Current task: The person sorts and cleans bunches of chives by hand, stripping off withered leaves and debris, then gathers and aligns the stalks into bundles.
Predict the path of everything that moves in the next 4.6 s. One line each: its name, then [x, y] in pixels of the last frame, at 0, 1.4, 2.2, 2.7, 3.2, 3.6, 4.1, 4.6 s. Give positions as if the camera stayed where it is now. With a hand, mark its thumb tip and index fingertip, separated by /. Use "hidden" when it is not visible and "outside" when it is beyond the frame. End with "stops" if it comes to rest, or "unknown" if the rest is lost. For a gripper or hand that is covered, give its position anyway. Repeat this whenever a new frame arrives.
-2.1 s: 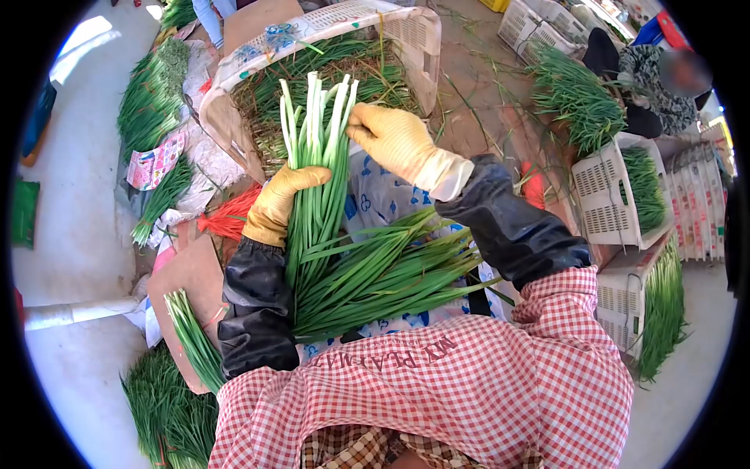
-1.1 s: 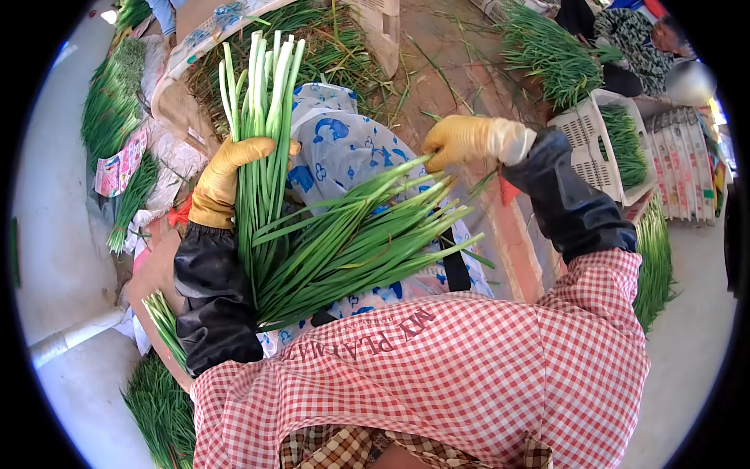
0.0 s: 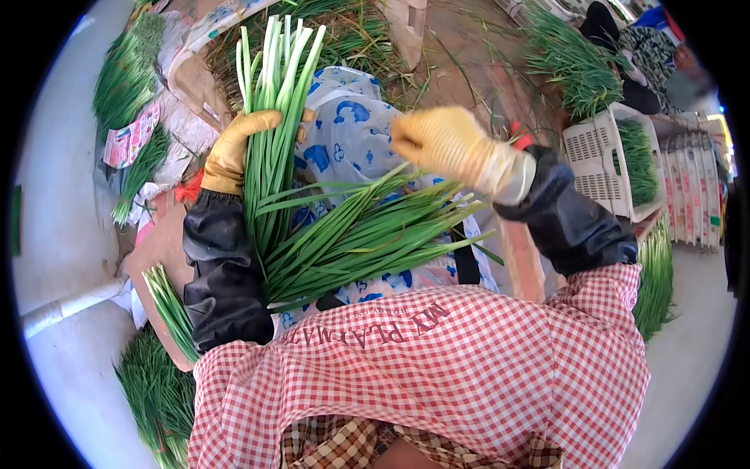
bunch of cleaned chives: [270, 147] [272, 140] [275, 134] [303, 130] [314, 154] [331, 160] [296, 160] [290, 160]
single chive stalk: [340, 211] [319, 170] [332, 164] hidden hidden hidden hidden hidden
single chive stalk: hidden hidden [365, 196] [365, 196] [362, 201] [363, 193] [356, 187] [345, 187]
left hand: [275, 114]/[301, 105] [282, 92]/[302, 90] [281, 92]/[306, 85] [299, 99]/[332, 80] [321, 126]/[347, 111] [347, 131]/[366, 115] [305, 125]/[329, 113] [294, 124]/[319, 113]
right hand: [396, 147]/[401, 144] [371, 166]/[354, 163] [407, 77]/[403, 100] [345, 13]/[337, 31] [415, 168]/[421, 173] [427, 126]/[438, 125] [395, 175]/[411, 174] [392, 146]/[397, 146]

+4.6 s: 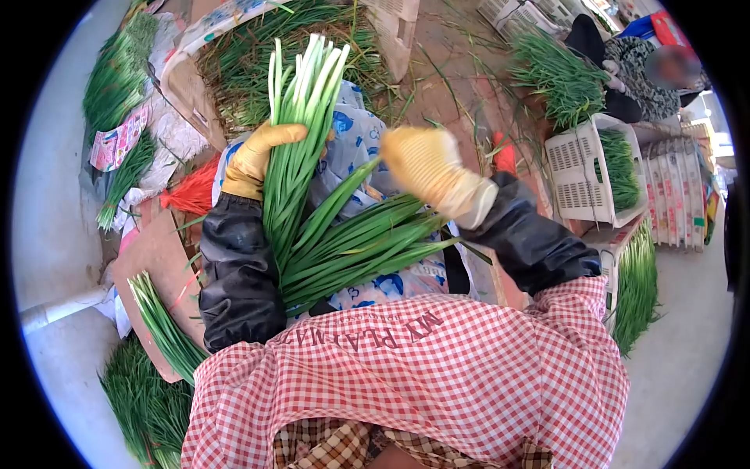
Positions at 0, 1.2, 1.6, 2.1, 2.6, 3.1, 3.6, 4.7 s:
bunch of cleaned chives: [293, 162] [275, 145] [270, 145] [293, 141] [302, 145] [354, 139] [301, 147] [296, 146]
single chive stalk: [342, 193] [314, 158] [306, 186] [366, 155] [359, 158] [366, 110] hidden hidden
single chive stalk: hidden hidden hidden hidden hidden [413, 205] [387, 176] [340, 133]
left hand: [301, 126]/[324, 117] [273, 107]/[299, 102] [267, 106]/[294, 101] [311, 102]/[324, 93] [315, 109]/[328, 98] [377, 103]/[389, 88] [306, 115]/[335, 102] [290, 129]/[336, 118]
right hand: [392, 155]/[397, 155] [321, 156]/[321, 159] [316, 178]/[320, 181] [415, 111]/[420, 110] [430, 109]/[429, 127] [401, 36]/[383, 48] [437, 146]/[432, 139] [510, 44]/[514, 49]

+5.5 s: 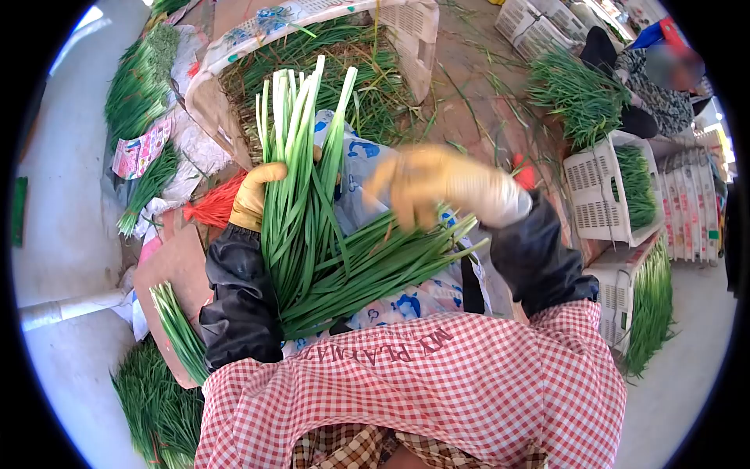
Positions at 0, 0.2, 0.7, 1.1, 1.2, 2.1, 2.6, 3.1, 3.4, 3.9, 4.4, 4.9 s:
bunch of cleaned chives: [293, 193] [312, 200] [305, 195] [297, 197] [302, 200] [313, 199] [304, 194] [299, 202] [298, 198] [293, 186] [263, 172] [260, 186]
single chive stalk: [328, 170] [355, 182] [347, 176] [337, 183] [338, 186] hidden hidden hidden hidden hidden hidden hidden
single chive stalk: hidden hidden hidden hidden hidden [372, 200] [384, 207] [373, 212] [374, 205] [471, 146] [302, 127] [278, 153]
left hand: [282, 169]/[319, 155] [304, 174]/[336, 159] [297, 174]/[335, 156] [292, 177]/[325, 160] [297, 177]/[331, 163] [311, 176]/[341, 147] [293, 175]/[330, 158] [290, 182]/[317, 151] [288, 178]/[318, 154] [278, 167]/[313, 140] [235, 161]/[276, 118] [240, 170]/[273, 140]
right hand: [395, 190]/[380, 190] [386, 129]/[364, 121] [347, 112]/[359, 126] [342, 143]/[347, 158] [365, 139]/[369, 158] [408, 141]/[413, 147] [434, 162]/[432, 169] [404, 175]/[408, 181] [436, 137]/[436, 139] [543, 83]/[536, 91] [331, 35]/[321, 59] [283, 80]/[282, 88]

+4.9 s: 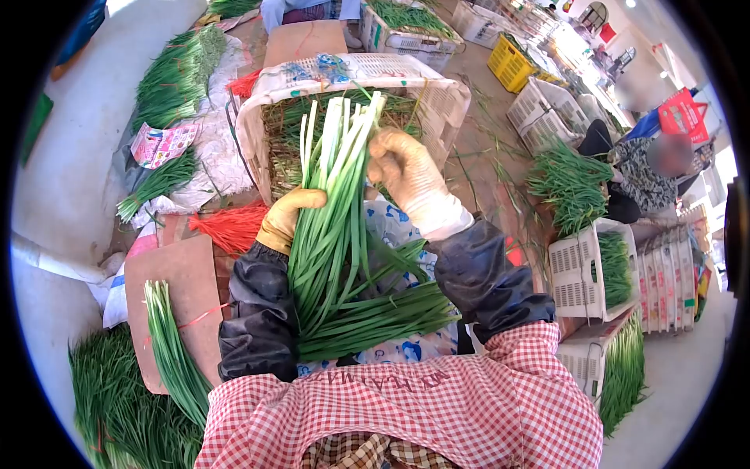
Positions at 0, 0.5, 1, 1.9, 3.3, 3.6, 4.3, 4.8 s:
bunch of cleaned chives: [329, 215] [320, 213] [326, 218] [351, 222] [382, 235] [375, 249] [465, 155] outside
left hand: [321, 197]/[346, 182] [308, 195]/[339, 178] [315, 194]/[346, 174] [347, 199]/[368, 182] [394, 176]/[393, 176] [386, 185]/[388, 181] [358, 304]/[344, 303] [338, 67]/[405, 93]
right hand: [381, 142]/[378, 148] [379, 130]/[378, 135] [493, 161]/[493, 159] [444, 163]/[430, 164] [413, 154]/[401, 145] [407, 165]/[390, 150] [600, 109]/[596, 106] [398, 21]/[394, 4]

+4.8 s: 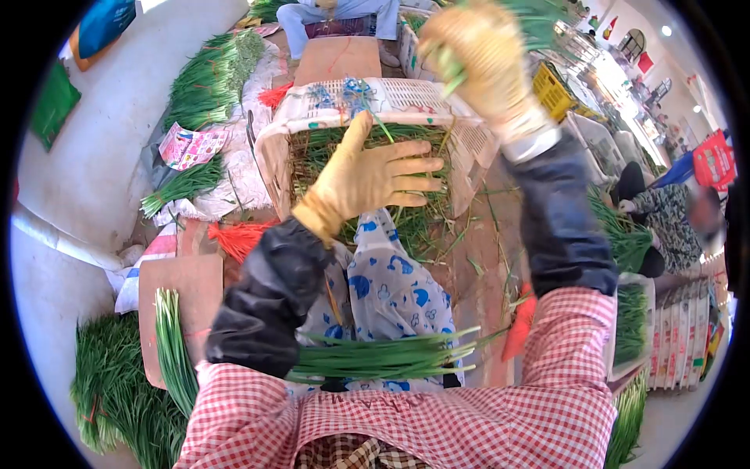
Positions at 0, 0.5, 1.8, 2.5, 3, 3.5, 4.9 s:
bunch of cleaned chives: [525, 21] [372, 90] [376, 114] [345, 126] [336, 137] [339, 141] [472, 193]
left hand: [358, 113]/[427, 149] [350, 128]/[386, 138] [364, 168]/[387, 175] [361, 179]/[375, 181] [356, 190]/[373, 191] [361, 207]/[369, 195] [335, 202]/[378, 164]
right hand: [431, 68]/[429, 47] [366, 186]/[358, 160] [448, 130]/[432, 156] [386, 136]/[378, 153] [367, 142]/[370, 132] [448, 119]/[451, 119] [490, 165]/[494, 154]

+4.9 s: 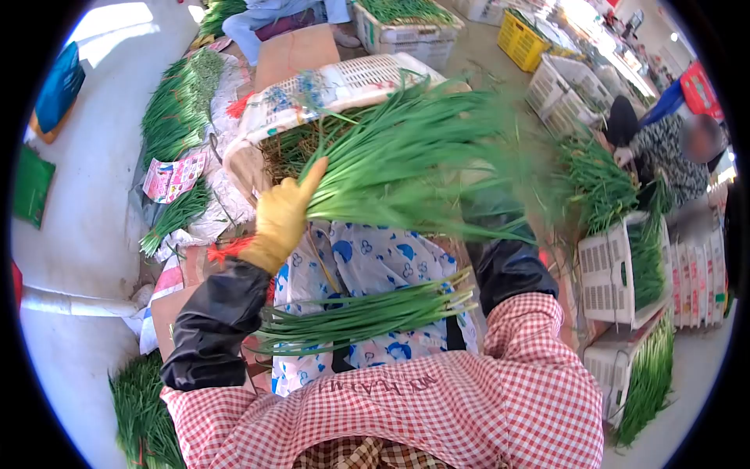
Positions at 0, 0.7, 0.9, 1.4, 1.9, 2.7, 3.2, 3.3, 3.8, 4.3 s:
bunch of cleaned chives: [416, 164] [396, 219] [352, 222] [430, 225] [440, 258] [306, 283] [296, 321] [326, 315] [333, 317] [326, 303]
left hand: [295, 202]/[322, 161] [287, 256]/[298, 225] [262, 254]/[267, 220] [356, 169]/[404, 157] [368, 191]/[368, 146] [246, 231]/[270, 197] [270, 328]/[317, 313] [302, 321]/[348, 307] [299, 300]/[357, 290] [292, 283]/[347, 272]
right hand: [440, 131]/[441, 119] [358, 271]/[343, 251] [473, 219]/[474, 212] [414, 113]/[394, 100] [467, 210]/[394, 215] [370, 268]/[368, 246] [418, 209]/[392, 203] [458, 166]/[418, 160] [373, 206]/[350, 205] [357, 258]/[357, 260]

